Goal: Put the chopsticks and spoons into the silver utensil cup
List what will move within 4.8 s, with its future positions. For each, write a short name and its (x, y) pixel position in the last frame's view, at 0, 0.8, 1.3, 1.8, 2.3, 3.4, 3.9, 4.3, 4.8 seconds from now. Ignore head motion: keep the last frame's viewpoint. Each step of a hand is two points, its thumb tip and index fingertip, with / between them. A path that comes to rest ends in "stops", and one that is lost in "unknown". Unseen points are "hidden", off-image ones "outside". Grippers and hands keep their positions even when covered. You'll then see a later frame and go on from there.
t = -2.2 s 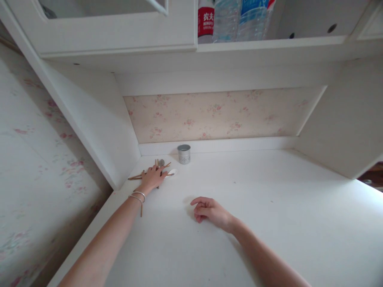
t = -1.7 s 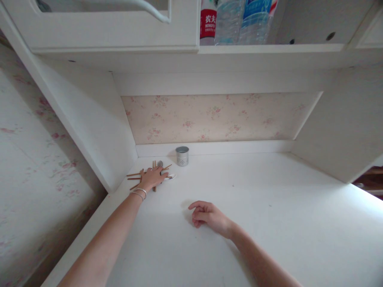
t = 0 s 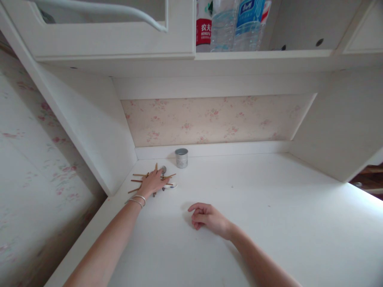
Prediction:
silver utensil cup: (181, 158) (181, 158) (181, 158) (181, 158) (181, 158) (194, 186) (199, 202) stops
wooden chopstick: hidden hidden hidden (127, 223) (117, 243) hidden (119, 241) (119, 241) (121, 236)
wooden chopstick: hidden hidden hidden (152, 201) (145, 212) (151, 208) stops
wooden chopstick: (148, 175) (147, 176) (147, 177) (149, 194) (148, 199) (153, 197) stops
dark wooden chopstick: (151, 183) (151, 182) (151, 183) (152, 198) (146, 210) (151, 207) stops
wooden chopstick: hidden hidden hidden (157, 192) (152, 203) stops
wooden chopstick: hidden hidden hidden (162, 191) (157, 204) stops
metal spoon: (163, 177) (162, 177) (164, 177) (166, 191) (162, 203) stops
white ceramic spoon: (169, 186) (168, 184) (169, 185) (171, 198) (170, 214) (166, 216) stops
left hand: (169, 179)/(163, 172) (168, 177)/(160, 175) (166, 178)/(163, 178) (165, 193)/(164, 194) (165, 202)/(162, 196) (145, 193)/(148, 196) (140, 199)/(147, 198) (139, 200)/(137, 204) (136, 213)/(133, 220)
right hand: (193, 221)/(189, 213) (193, 220)/(189, 213) (194, 220)/(189, 213) (193, 220)/(189, 213) (183, 176)/(183, 167) (200, 185)/(201, 184) (208, 207)/(206, 203) (210, 208)/(207, 199) (209, 208)/(206, 199)

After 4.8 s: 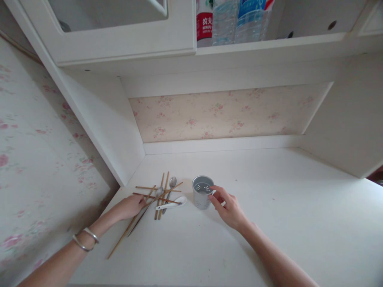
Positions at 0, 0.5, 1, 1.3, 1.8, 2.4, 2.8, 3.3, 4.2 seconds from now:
wooden chopstick: (133, 219) (137, 206) (145, 181) (171, 170) (199, 162) (201, 159) (203, 164) (204, 168) (198, 170)
left hand: (145, 200)/(143, 207) (145, 189)/(144, 194) (150, 169)/(150, 168) (167, 157)/(168, 157) (195, 157)/(192, 152) (202, 161)/(199, 157) (203, 164)/(203, 163) (205, 169)/(203, 167) (205, 193)/(196, 174)

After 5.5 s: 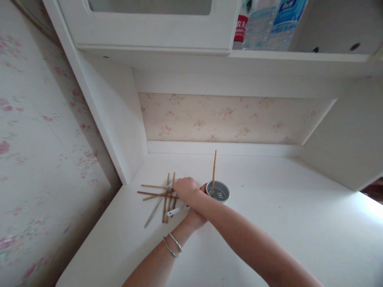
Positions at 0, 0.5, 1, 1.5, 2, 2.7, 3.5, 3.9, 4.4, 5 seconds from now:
silver utensil cup: (218, 195) (219, 194) (215, 199) (218, 197) (220, 198) stops
wooden chopstick: (164, 194) (170, 191) (185, 177) (206, 158) (233, 163) (225, 176) stops
wooden chopstick: (160, 187) (160, 187) (160, 187) (160, 187) (160, 187) (160, 187) (160, 187) (160, 187) (166, 191) (173, 192)
dark wooden chopstick: (162, 195) (162, 195) (162, 195) (162, 195) (162, 195) (162, 195) (162, 195) (162, 195) (162, 195) (175, 194)
left hand: (213, 194)/(212, 185) (210, 192)/(210, 189) (226, 209)/(217, 189) (227, 209)/(218, 187) (229, 210)/(218, 187) (229, 212)/(219, 187) (229, 213)/(222, 187) (221, 207)/(216, 187) (158, 187)/(160, 188) (166, 191)/(165, 194)

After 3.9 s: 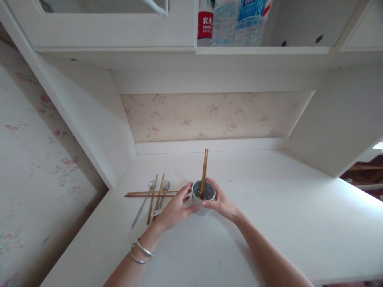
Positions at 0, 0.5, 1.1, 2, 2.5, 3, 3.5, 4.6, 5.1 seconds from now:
wooden chopstick: (153, 192) (153, 192) (161, 193) (154, 170) (164, 154) (198, 165) (199, 174) hidden hidden
dark wooden chopstick: (151, 196) (151, 196) (161, 195) (161, 195) (161, 195) (161, 195) (161, 195) (161, 195) (157, 196)
long metal spoon: (144, 203) (144, 203) (148, 203) (156, 201) stops
left hand: (199, 205)/(197, 184) (142, 190)/(145, 190) (151, 192)/(151, 196) (149, 177)/(153, 172) (171, 162)/(172, 162) (201, 175)/(201, 174) (202, 177)/(201, 176) (207, 200)/(202, 185) (204, 202)/(199, 187)
right hand: (202, 204)/(204, 179) (202, 203)/(204, 179) (202, 202)/(205, 179) (202, 202)/(204, 179) (201, 203)/(204, 180) (201, 207)/(203, 180) (201, 206)/(203, 179) (197, 183)/(197, 171) (148, 197)/(150, 194)

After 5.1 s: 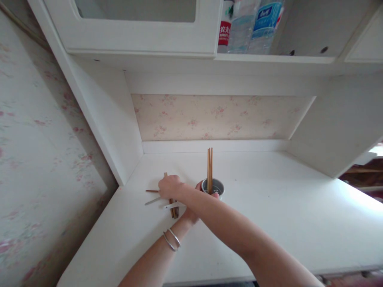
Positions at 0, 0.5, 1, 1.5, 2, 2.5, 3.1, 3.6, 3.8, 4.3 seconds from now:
dark wooden chopstick: (169, 192) (169, 184) (178, 161) (240, 151) (222, 165) (216, 171) stops
wooden chopstick: (170, 199) (170, 199) (170, 199) (170, 199) (170, 199) (170, 199) (170, 199) (170, 199) (171, 194) (170, 191)
right hand: (161, 193)/(162, 190) (164, 187)/(165, 184) (179, 155)/(173, 157) (236, 163)/(237, 156) (221, 175)/(218, 172) (219, 178)/(215, 175) (221, 178)/(213, 179) stops

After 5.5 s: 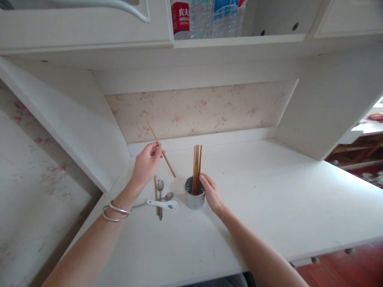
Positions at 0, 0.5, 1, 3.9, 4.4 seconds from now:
wooden chopstick: (162, 150) (190, 165) (192, 170) hidden hidden
wooden chopstick: (156, 195) (156, 195) (156, 195) (166, 144) (206, 159)
left hand: (161, 148)/(161, 147) (190, 166)/(191, 165) (192, 174)/(194, 174) (202, 203)/(197, 187) (204, 201)/(192, 181)
right hand: (202, 176)/(195, 179) (201, 176)/(194, 177) (201, 176)/(194, 177) (166, 154)/(166, 150) (205, 165)/(204, 162)

